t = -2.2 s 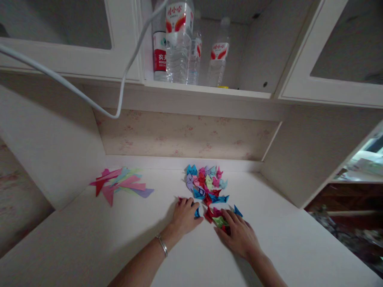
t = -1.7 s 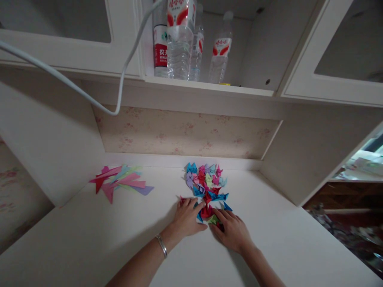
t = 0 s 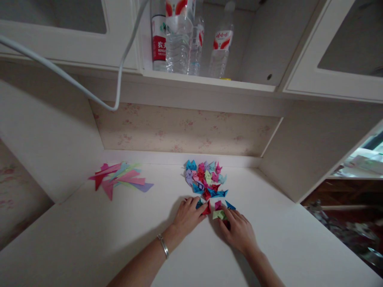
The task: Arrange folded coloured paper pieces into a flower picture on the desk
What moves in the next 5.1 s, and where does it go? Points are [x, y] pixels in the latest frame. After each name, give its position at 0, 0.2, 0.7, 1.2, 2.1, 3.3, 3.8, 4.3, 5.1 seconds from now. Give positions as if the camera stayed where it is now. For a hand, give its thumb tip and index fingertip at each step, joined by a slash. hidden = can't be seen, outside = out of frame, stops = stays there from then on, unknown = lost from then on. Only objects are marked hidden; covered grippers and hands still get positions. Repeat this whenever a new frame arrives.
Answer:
bunch of red, blue and pale paper cranes: [202, 206] [201, 205] [194, 201] [142, 169] [132, 168] stops
bunch of green, magenta and blue paper cranes: [220, 210] [219, 210] [218, 209] [218, 208] [167, 187] [178, 202] [175, 191] [150, 182] [137, 183]
left hand: [205, 217]/[208, 205] [203, 216]/[206, 205] [197, 211]/[200, 199] [144, 174]/[144, 166] [156, 224]/[161, 213] [183, 217]/[184, 199] [180, 199]/[182, 197] [147, 183]/[151, 182] [165, 189]/[167, 184]
right hand: [221, 219]/[220, 208] [220, 219]/[219, 207] [218, 217]/[217, 206] [218, 217]/[218, 206] [164, 190]/[167, 186] [200, 203]/[198, 204] [197, 204]/[193, 208] [196, 207]/[193, 210] [194, 209]/[191, 212]

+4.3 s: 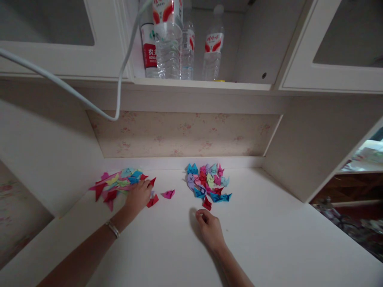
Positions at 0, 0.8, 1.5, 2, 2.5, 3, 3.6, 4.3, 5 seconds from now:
bunch of green, magenta and blue paper cranes: [150, 189] [138, 191] [123, 190] [123, 190] [123, 190] [123, 190] hidden hidden hidden
magenta paper crane: [168, 195] [168, 193] [140, 182] [140, 182] [140, 182] [140, 182] hidden hidden hidden
bunch of blue and red paper cranes: [217, 196] [217, 196] [217, 196] [210, 193] [201, 193] [192, 201] [131, 185] stops
left hand: [147, 191]/[152, 189] [166, 196]/[167, 190] [153, 199]/[154, 192] [160, 223]/[162, 228] [161, 226]/[164, 230] [154, 225]/[157, 226] [151, 222]/[153, 223] [183, 199]/[184, 193] [206, 191]/[203, 172]
right hand: [199, 214]/[195, 217] [196, 215]/[194, 219] [204, 208]/[202, 205] [197, 201]/[202, 184] [198, 197]/[196, 194] [191, 194]/[191, 194] [146, 172]/[153, 169] [193, 217]/[191, 219] [190, 217]/[187, 222]

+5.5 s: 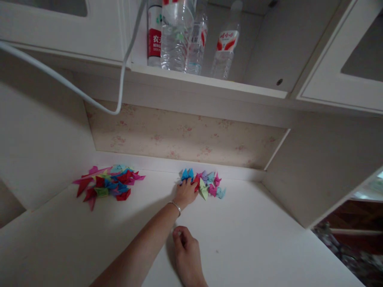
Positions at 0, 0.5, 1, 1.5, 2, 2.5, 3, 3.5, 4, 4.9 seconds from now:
bunch of lilac, blue and red paper cranes: [191, 185] [184, 185] [155, 180] [118, 171] [112, 173] [112, 173] [112, 173] [112, 173] hidden hidden
bunch of pastel and pink paper cranes: [208, 184] [208, 184] [208, 184] [208, 184] [208, 184] [207, 182] [200, 176] [188, 173] [118, 173] [109, 175]
blue paper crane: hidden hidden hidden hidden [184, 175] [184, 175] [184, 175] [184, 175] [184, 175] [166, 176]
left hand: [198, 192]/[197, 185] [188, 193]/[189, 190] [156, 188]/[160, 185] [129, 177]/[130, 168] [160, 240]/[155, 242] [161, 243]/[153, 248] [161, 247]/[155, 248] [161, 247]/[155, 252] [159, 251]/[153, 255] [159, 251]/[154, 254]
right hand: [177, 230]/[173, 233] [175, 232]/[172, 237] [173, 234]/[171, 239] [173, 234]/[171, 239] [172, 237]/[170, 238] [200, 192]/[210, 177] [193, 179]/[197, 174] [192, 172]/[191, 172] [116, 173]/[119, 161] [161, 174]/[163, 170]

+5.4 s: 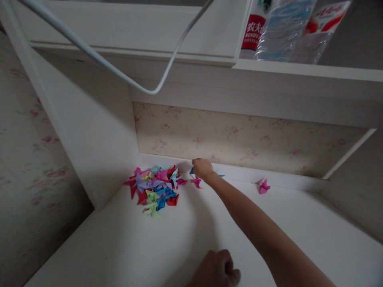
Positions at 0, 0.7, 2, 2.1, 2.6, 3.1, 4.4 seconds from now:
pink paper crane: [263, 187] [263, 187] hidden hidden [191, 167] [119, 199] [119, 199]
blue paper crane: [193, 171] [163, 169] stops
pair of pink and blue paper cranes: [197, 183] [207, 178] [165, 177] stops
left hand: [236, 276]/[231, 275] [235, 274]/[229, 274] [234, 271]/[228, 269] [233, 269]/[227, 267] [236, 272]/[230, 270] [237, 269]/[236, 268] [238, 254]/[228, 260]
right hand: [191, 169]/[191, 163] [207, 181]/[208, 178] unknown

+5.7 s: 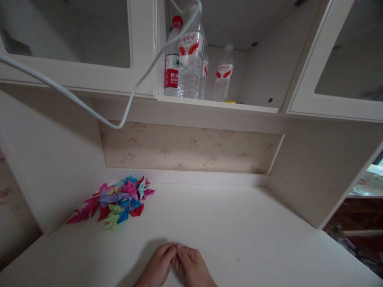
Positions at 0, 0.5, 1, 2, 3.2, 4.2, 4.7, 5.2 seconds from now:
left hand: [182, 242]/[174, 259] [180, 243]/[174, 260] [180, 244]/[175, 259] [178, 244]/[177, 258] [179, 244]/[179, 263] [155, 241]/[151, 257] [98, 238]/[96, 234] [105, 228]/[104, 230]
right hand: [179, 243]/[175, 269] [179, 242]/[175, 269] [178, 242]/[176, 268] [177, 243]/[178, 267] [180, 246]/[180, 264] [176, 254]/[177, 265] [177, 257]/[176, 264] [177, 254]/[176, 261]

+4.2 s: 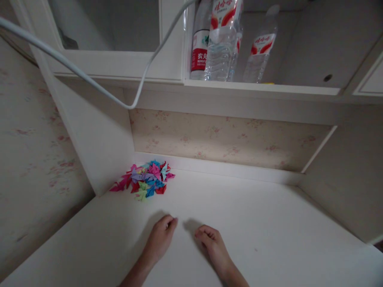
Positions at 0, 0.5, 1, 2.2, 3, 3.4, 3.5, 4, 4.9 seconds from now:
light green paper crane: [141, 195] [141, 195] [140, 197] [193, 243] [196, 233] [193, 234] [193, 234] [194, 233] [190, 231]
left hand: [177, 218]/[174, 230] [132, 207]/[130, 203] [137, 200]/[136, 201] [189, 230]/[189, 235] [195, 237]/[198, 223] [194, 234]/[197, 224] [194, 234]/[197, 224] [195, 233]/[197, 225] [190, 232]/[193, 222]
right hand: [196, 232]/[196, 241] [196, 234]/[195, 240] [197, 232]/[195, 238] [196, 232]/[189, 233] [201, 227]/[194, 223] [196, 230]/[191, 225] [196, 230]/[191, 226] [196, 229]/[190, 229] [193, 233]/[190, 225]

